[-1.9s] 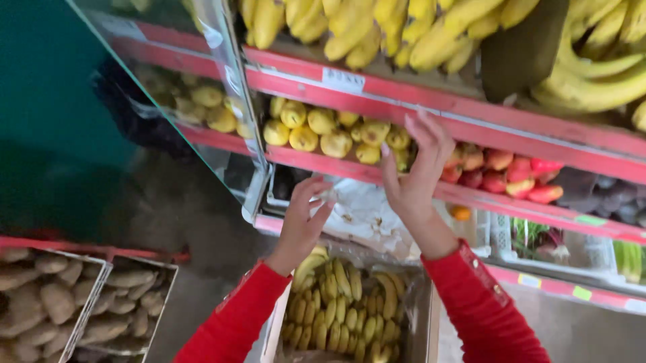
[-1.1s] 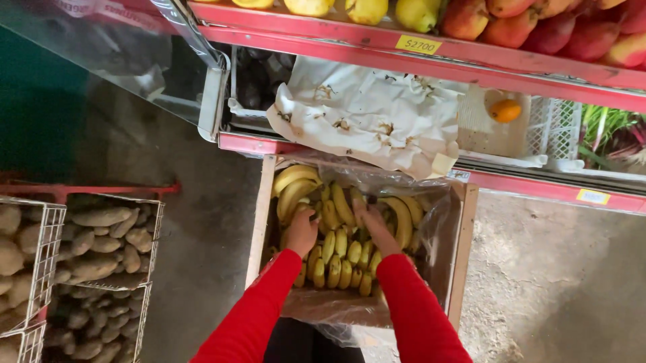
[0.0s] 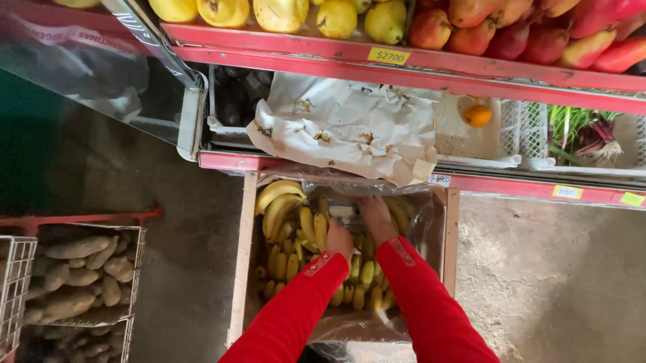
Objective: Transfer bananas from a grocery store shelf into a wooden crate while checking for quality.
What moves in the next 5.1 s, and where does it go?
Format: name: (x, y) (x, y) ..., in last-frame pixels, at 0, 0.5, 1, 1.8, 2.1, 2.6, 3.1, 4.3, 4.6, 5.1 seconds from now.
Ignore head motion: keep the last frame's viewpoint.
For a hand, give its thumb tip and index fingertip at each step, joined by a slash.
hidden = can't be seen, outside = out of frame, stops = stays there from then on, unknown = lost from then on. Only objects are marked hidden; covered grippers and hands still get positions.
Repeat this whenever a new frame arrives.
bunch of long bananas with dark spots: (396, 214) (379, 210) (371, 315) (351, 324) (411, 316) hidden hidden hidden hidden hidden
bunch of short yellow bananas: (315, 227) (306, 220) (314, 256) (281, 341) outside (287, 301) (227, 347) hidden hidden outside
left hand: (347, 242)/(339, 234) (326, 244)/(323, 238) (307, 246)/(297, 265) (307, 289)/(296, 302) (278, 299)/(285, 291) (276, 276)/(280, 274) (234, 280)/(238, 271) unknown
right hand: (362, 209)/(358, 200) (376, 218)/(369, 203) (422, 285)/(415, 248) outside/(390, 274) outside/(428, 227) unknown

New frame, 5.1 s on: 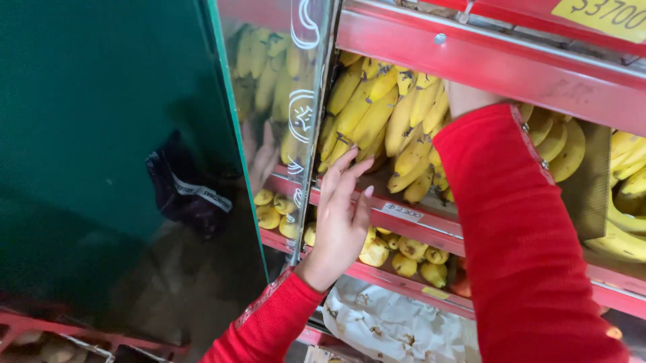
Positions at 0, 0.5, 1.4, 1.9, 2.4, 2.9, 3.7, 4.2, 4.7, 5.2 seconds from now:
bunch of short yellow bananas: (424, 91) (401, 70) hidden hidden hidden hidden hidden hidden hidden hidden
large fan-shaped bunch of bananas: outside outside outside outside (350, 333) (388, 356) outside outside outside outside
small bunch of blemished bananas: hidden hidden hidden (331, 361) (331, 361) (331, 361) (331, 361) (318, 355) (320, 355) outside
left hand: (364, 194)/(370, 161) (351, 249)/(352, 224) outside/(340, 349) outside outside outside/(353, 362) outside unknown
right hand: (458, 40)/(461, 30) (413, 31)/(421, 27) (387, 352)/(388, 340) (346, 343)/(361, 337) (348, 341)/(359, 339) outside outside (333, 341)/(335, 347) (332, 357)/(337, 355) outside

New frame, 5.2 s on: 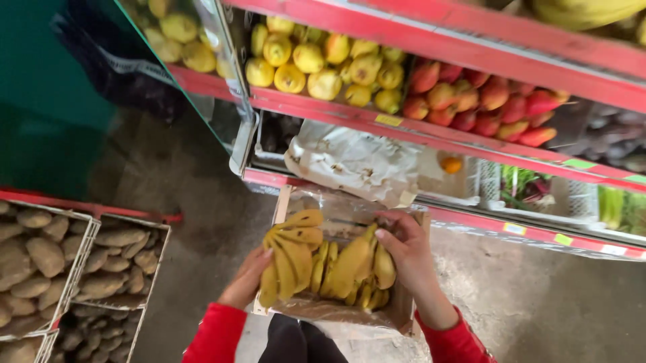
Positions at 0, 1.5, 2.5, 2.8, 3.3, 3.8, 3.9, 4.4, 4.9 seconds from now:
large fan-shaped bunch of bananas: (290, 255) (397, 201) (373, 185) (379, 183) (349, 188) (348, 192) (347, 194) (333, 173) (326, 162)
small bunch of blemished bananas: (361, 262) (492, 188) (443, 12) outside outside (448, 9) (447, 6) outside outside
left hand: (270, 252)/(285, 240) (369, 169)/(396, 162) (342, 153)/(380, 149) (347, 159)/(386, 159) (317, 162)/(348, 158) (315, 166)/(344, 161) (313, 169)/(341, 161) unknown
right hand: (378, 231)/(378, 214) (473, 242)/(490, 164) (449, 70)/outside (404, 71)/outside (526, 1)/outside (389, 90)/(396, 20) (423, 60)/(416, 13) (411, 41)/outside (390, 60)/outside

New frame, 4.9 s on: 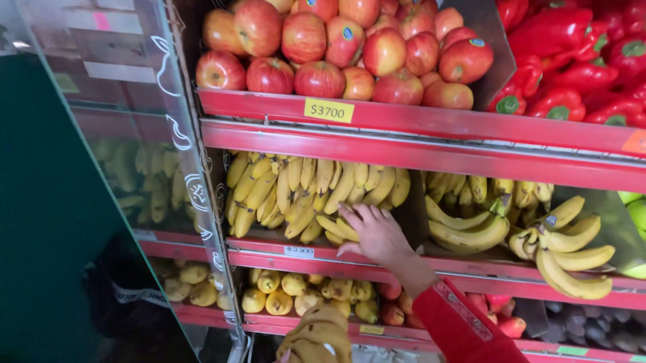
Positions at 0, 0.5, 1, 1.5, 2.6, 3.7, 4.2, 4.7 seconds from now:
large fan-shaped bunch of bananas: (318, 340) (335, 304) (355, 219) (353, 181) (334, 186) stops
small bunch of blemished bananas: (348, 228) (371, 237) stops
left hand: (285, 352)/(303, 341) (302, 267)/(329, 262) (314, 178)/(335, 183) (345, 196)/(317, 157) (321, 257)/(322, 229) outside outside outside
right hand: (340, 258)/(343, 216) (353, 338)/(374, 261) (367, 231)/(398, 201) (383, 177)/(394, 166) (347, 241)/(354, 215) outside outside outside

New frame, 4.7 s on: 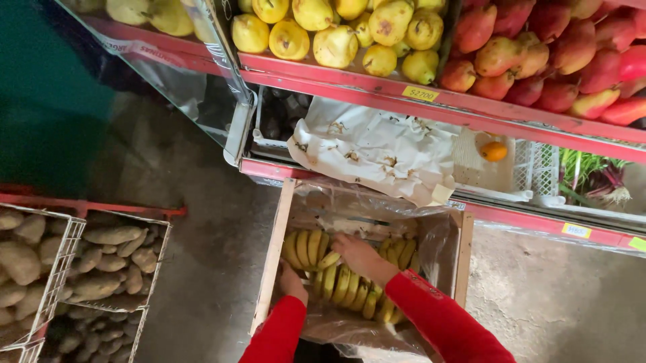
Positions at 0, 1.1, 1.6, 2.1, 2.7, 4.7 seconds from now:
bunch of curved yellow bananas: (308, 251) (426, 195) outside outside outside hidden
bunch of plump yellow bananas: (348, 285) hidden hidden hidden hidden (379, 267)
left hand: (281, 255)/(281, 252) (379, 158)/(417, 158) outside unknown
right hand: (340, 259)/(333, 248) (489, 183)/(470, 158) outside outside outside (393, 281)/(395, 251)

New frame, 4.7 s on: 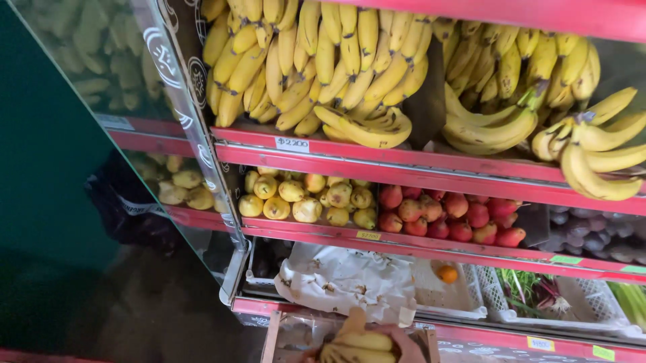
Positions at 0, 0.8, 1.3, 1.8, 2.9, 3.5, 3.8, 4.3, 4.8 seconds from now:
bunch of plump yellow bananas: (358, 343) (437, 104) (417, 80) (410, 73) (412, 73) (410, 77) (407, 70) (407, 70) hidden
left hand: outside/(324, 343) (437, 147)/(427, 22) (384, 87)/(419, 53) (385, 39)/(384, 27) (395, 102)/(380, 41) (393, 108)/(356, 44) (381, 119)/(349, 52) (343, 182)/(318, 141) outside/(327, 358)
right hand: (374, 360)/(374, 332) (467, 154)/(432, 127) (452, 122)/(422, 101) (412, 115)/(428, 137) (385, 126)/(452, 53) (389, 128)/(455, 67) (388, 141)/(463, 75) (390, 175)/(436, 136) (368, 354)/(365, 339)

